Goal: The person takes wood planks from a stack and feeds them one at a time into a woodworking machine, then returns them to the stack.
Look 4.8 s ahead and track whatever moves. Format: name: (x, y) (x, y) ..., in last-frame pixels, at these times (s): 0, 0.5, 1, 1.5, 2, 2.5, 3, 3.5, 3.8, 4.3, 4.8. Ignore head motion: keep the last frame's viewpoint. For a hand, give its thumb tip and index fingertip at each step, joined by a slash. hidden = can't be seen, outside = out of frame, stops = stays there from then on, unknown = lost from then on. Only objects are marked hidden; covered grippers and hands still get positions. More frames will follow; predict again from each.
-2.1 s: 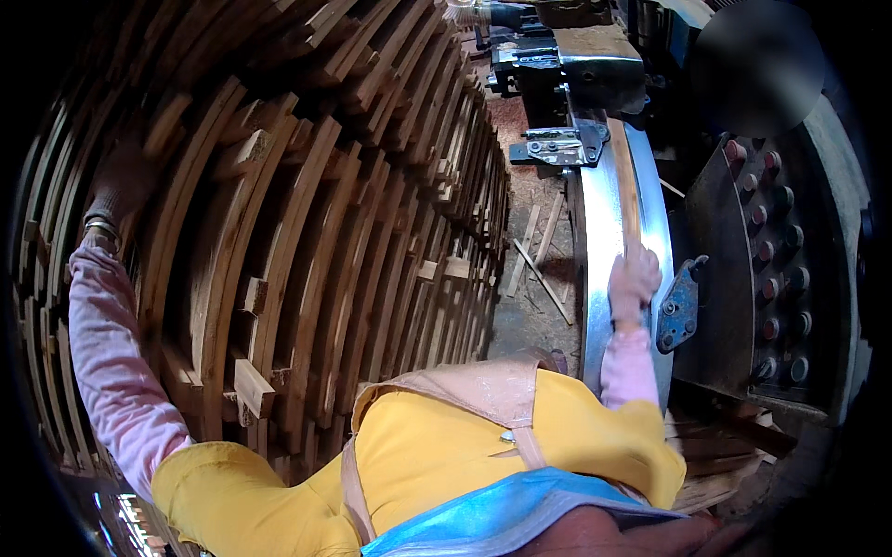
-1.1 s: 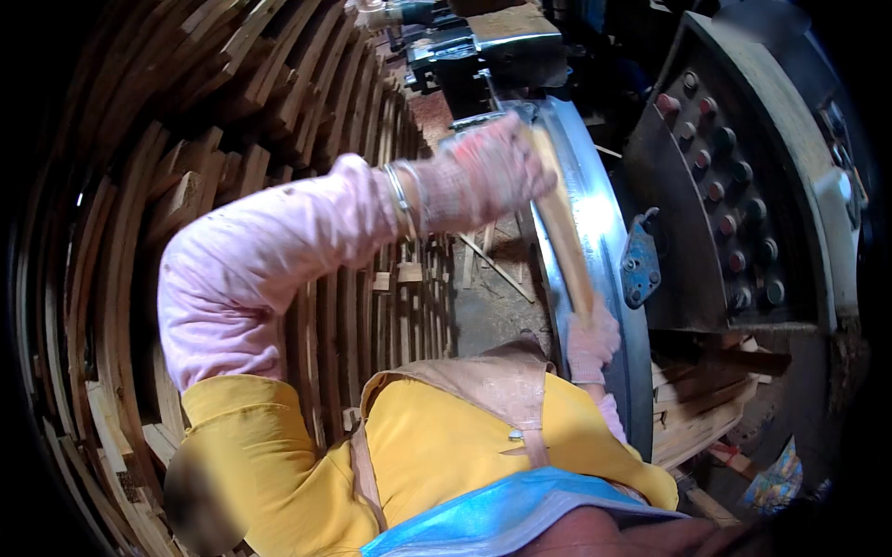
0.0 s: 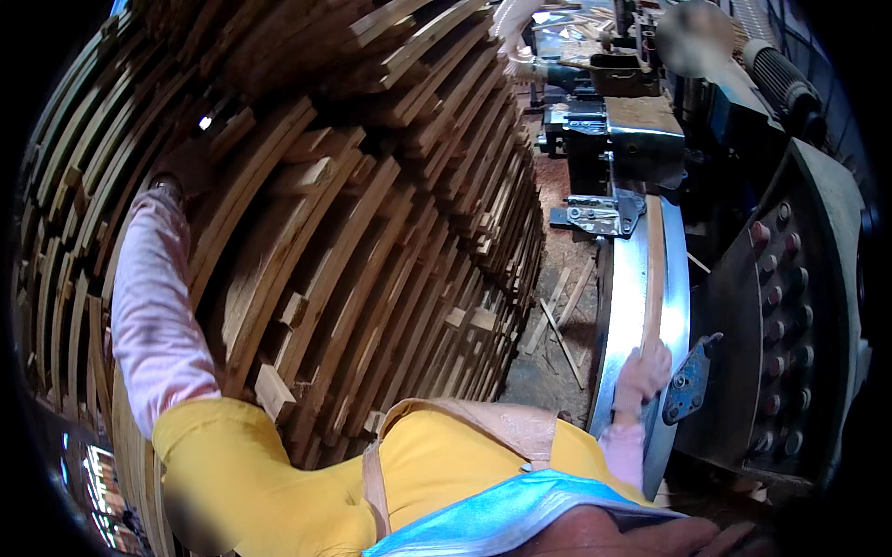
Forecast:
wood plank: (654, 278) (660, 238) hidden hidden hidden hidden hidden hidden hidden hidden hidden
wood plank: (223, 139) (375, 119) (640, 322) (662, 179) (653, 303) hidden hidden hidden hidden hidden hidden
wood plank: hidden hidden hidden hidden (295, 123) (370, 198) (635, 303) (674, 199) (653, 290) (664, 255) (661, 224)
wood plank: hidden hidden hidden hidden hidden hidden hidden hidden hidden (259, 40) (515, 113)
left hand: (214, 165)/(207, 148) (465, 190)/(473, 175) (546, 240)/(564, 231) (400, 65)/(397, 49) (282, 168)/(270, 144) (536, 170)/(529, 159) (572, 256)/(582, 243) (308, 39)/(291, 37) (238, 129)/(233, 108) (252, 72)/(231, 63) (580, 247)/(592, 243)
right hand: (642, 348)/(655, 339) (536, 274)/(572, 201) (622, 415)/(650, 402) (659, 265)/(682, 252) (632, 387)/(651, 374) (614, 256)/(656, 198) (613, 412)/(644, 394) (662, 279)/(685, 266) (636, 384)/(657, 372) (649, 313)/(666, 304) (567, 280)/(598, 233)

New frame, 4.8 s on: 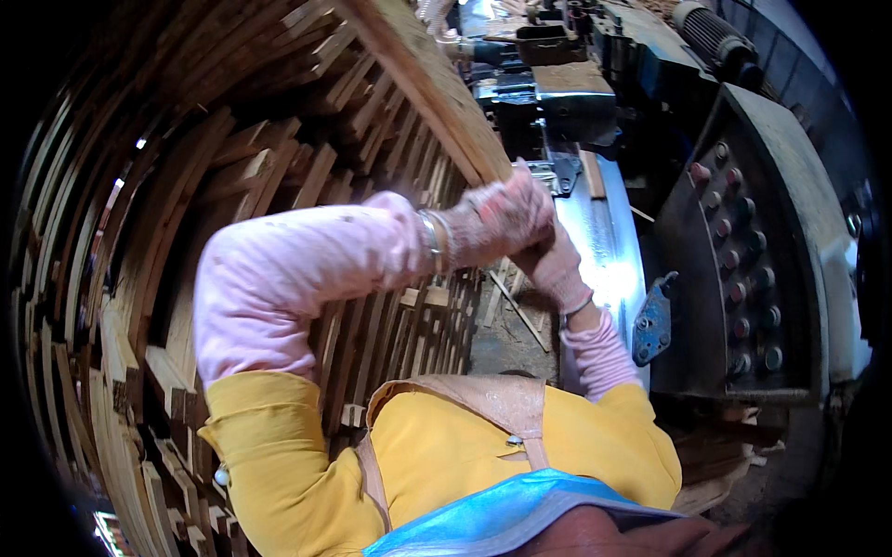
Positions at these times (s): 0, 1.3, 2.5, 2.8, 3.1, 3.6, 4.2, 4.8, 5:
wood plank: (432, 91) (599, 247) hidden hidden hidden hidden hidden hidden hidden
wood plank: hidden hidden (587, 255) (595, 185) (597, 164) (597, 249) (582, 186) hidden hidden
wood plank: hidden hidden hidden hidden hidden (198, 154) (310, 153) (600, 265) (608, 167)
left hand: (515, 209)/(526, 203) (218, 117)/(212, 97) (529, 255)/(539, 244) (481, 193)/(497, 159) (365, 65)/(358, 40) (206, 170)/(200, 134) (472, 205)/(478, 181) (522, 268)/(535, 256) (499, 265)/(512, 252)
right hand: (508, 244)/(530, 192) (600, 335)/(618, 317) (579, 360)/(606, 335) (598, 274)/(620, 256) (597, 244)/(614, 220) (597, 326)/(606, 314) (502, 254)/(526, 178) (592, 361)/(621, 341) (603, 260)/(629, 242)

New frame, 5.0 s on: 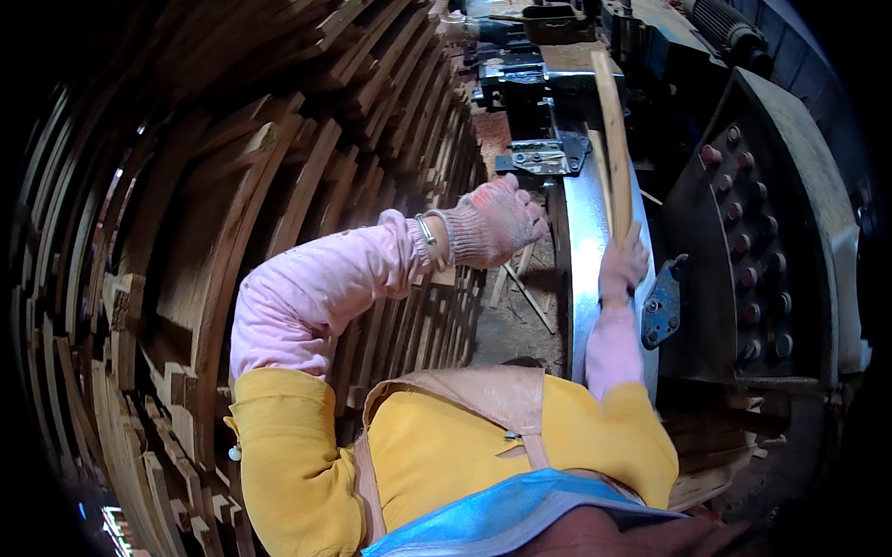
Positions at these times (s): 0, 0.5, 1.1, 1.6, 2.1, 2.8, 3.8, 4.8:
wood plank: (617, 146) (608, 252) (602, 169) (599, 157) hidden hidden hidden hidden
wood plank: (125, 309) (125, 309) (125, 309) (122, 305) (224, 182) (600, 239) (610, 244) (594, 153)
left hand: (510, 241)/(523, 228) (503, 309)/(517, 302) (516, 272)/(520, 236) (143, 347)/(105, 306) (260, 165)/(252, 158) (482, 151)/(504, 123) (105, 195)/(94, 187) (304, 115)/(338, 73)
right hand: (611, 240)/(637, 222) (600, 354)/(621, 335) (608, 210)/(612, 200) (485, 167)/(485, 142) (378, 154)/(374, 39) (598, 346)/(628, 321) (614, 336)/(625, 316) (499, 249)/(504, 192)

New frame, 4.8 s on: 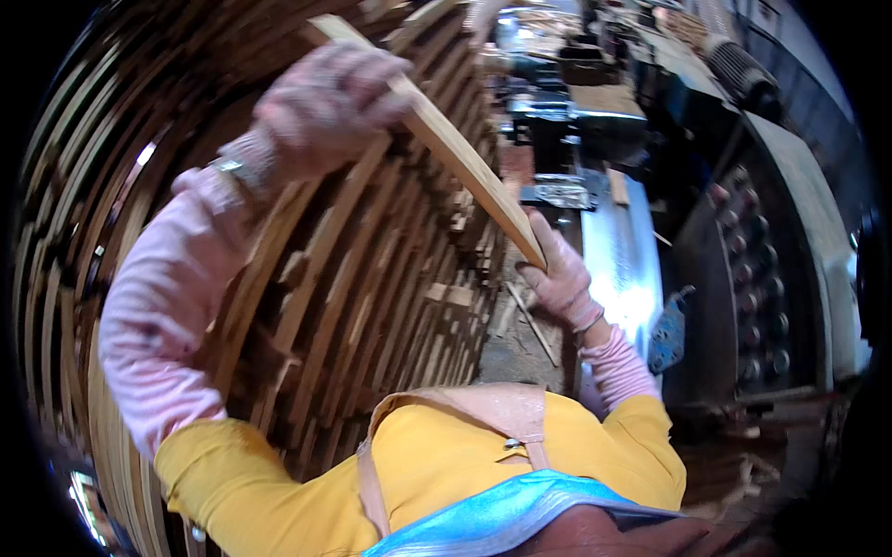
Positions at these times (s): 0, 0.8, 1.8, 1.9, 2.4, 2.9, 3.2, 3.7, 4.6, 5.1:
wood plank: (446, 146) (617, 207) hidden hidden hidden hidden hidden hidden hidden hidden
wood plank: hidden (271, 148) (637, 177) (632, 197) (624, 246) (613, 202) hidden hidden hidden hidden
wood plank: hidden hidden hidden hidden (236, 122) (345, 105) (497, 131) (649, 205) (628, 236) (619, 208)
wood plank: hidden hidden hidden hidden hidden hidden hidden hidden (227, 138) (414, 118)
left hand: (372, 116)/(413, 84) (305, 141)/(314, 102) (197, 168)/(195, 136) (196, 176)/(190, 152) (200, 173)/(188, 153) (397, 111)/(418, 97) (516, 160)/(529, 151) (300, 83)/(327, 41) (192, 192)/(182, 161) (445, 108)/(456, 104)
right hand: (524, 269)/(534, 216) (556, 181)/(571, 147) (627, 250)/(644, 233) (621, 277)/(640, 254) (622, 317)/(630, 304) (532, 219)/(547, 165) (546, 289)/(567, 242) (632, 288)/(651, 272) (622, 306)/(633, 289) (527, 229)/(548, 172)

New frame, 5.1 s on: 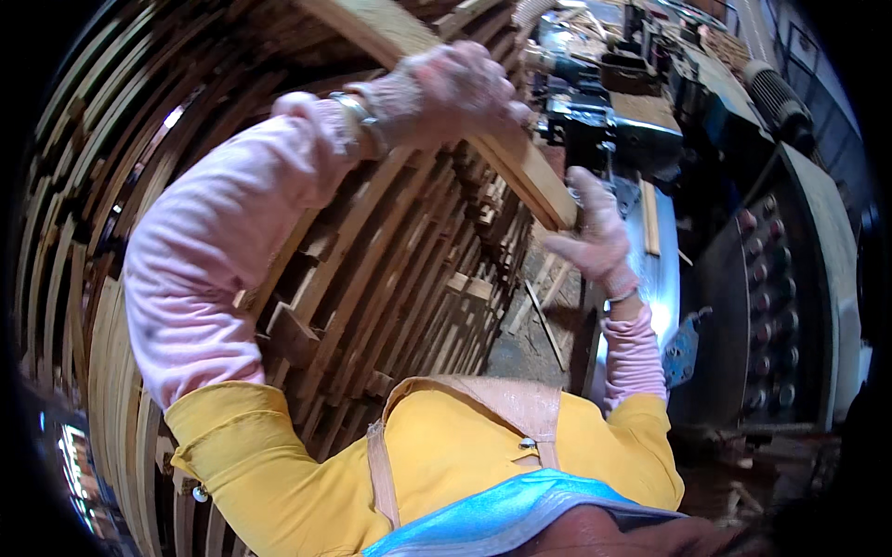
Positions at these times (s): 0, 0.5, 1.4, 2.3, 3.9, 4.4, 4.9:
wood plank: (460, 104) (643, 298) (642, 284) (651, 193) hidden hidden hidden
wood plank: hidden hidden (229, 122) (546, 153) (647, 230) (671, 209) hidden
wood plank: hidden hidden hidden hidden hidden outside (633, 126)
wood plank: hidden hidden hidden hidden hidden (337, 3) (556, 137)
left hand: (486, 99)/(499, 96) (469, 55)/(503, 28) (194, 166)/(192, 150) (507, 134)/(568, 119) unknown
right hand: (556, 230)/(582, 175) (617, 390)/(641, 373) (627, 370)/(646, 357) (575, 304)/(607, 255) (637, 290)/(649, 275) (533, 158)/(610, 66) (584, 274)/(642, 232)

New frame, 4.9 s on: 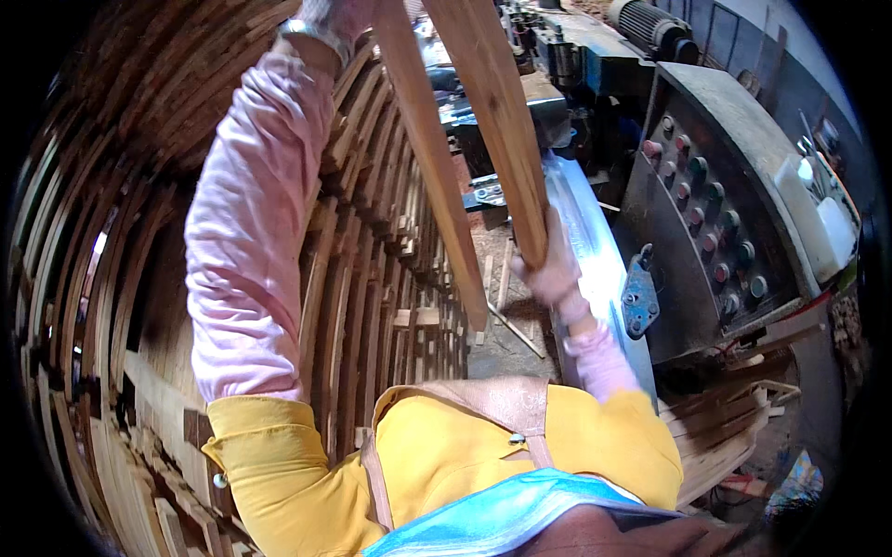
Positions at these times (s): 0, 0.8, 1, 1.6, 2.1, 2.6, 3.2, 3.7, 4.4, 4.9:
wood plank: (499, 111) (565, 242) (577, 246) (568, 228) (563, 198) (543, 158) hidden hidden hidden hidden
wood plank: (429, 153) (381, 174) (405, 177) (419, 166) (408, 160) (415, 146) (566, 215) (559, 182) hidden hidden
wood plank: hidden hidden hidden hidden hidden hidden (296, 197) (303, 151) (583, 264) (566, 159)
left hand: outside (391, 19)/(373, 8) (417, 27)/(398, 16) (421, 37)/(411, 23) (413, 48)/(407, 39) (350, 40)/(365, 44) (299, 206)/(284, 147) (323, 153)/(312, 121) (472, 113)/(458, 78) (97, 270)/(104, 250)
right hand: (510, 265)/(550, 205) (584, 331)/(601, 309) (588, 340)/(610, 318) (582, 308)/(594, 292) (573, 262)/(581, 245) (483, 276)/(494, 227) (587, 285)/(593, 268) (491, 221)/(489, 202) (593, 348)/(607, 329) (577, 231)/(585, 222)

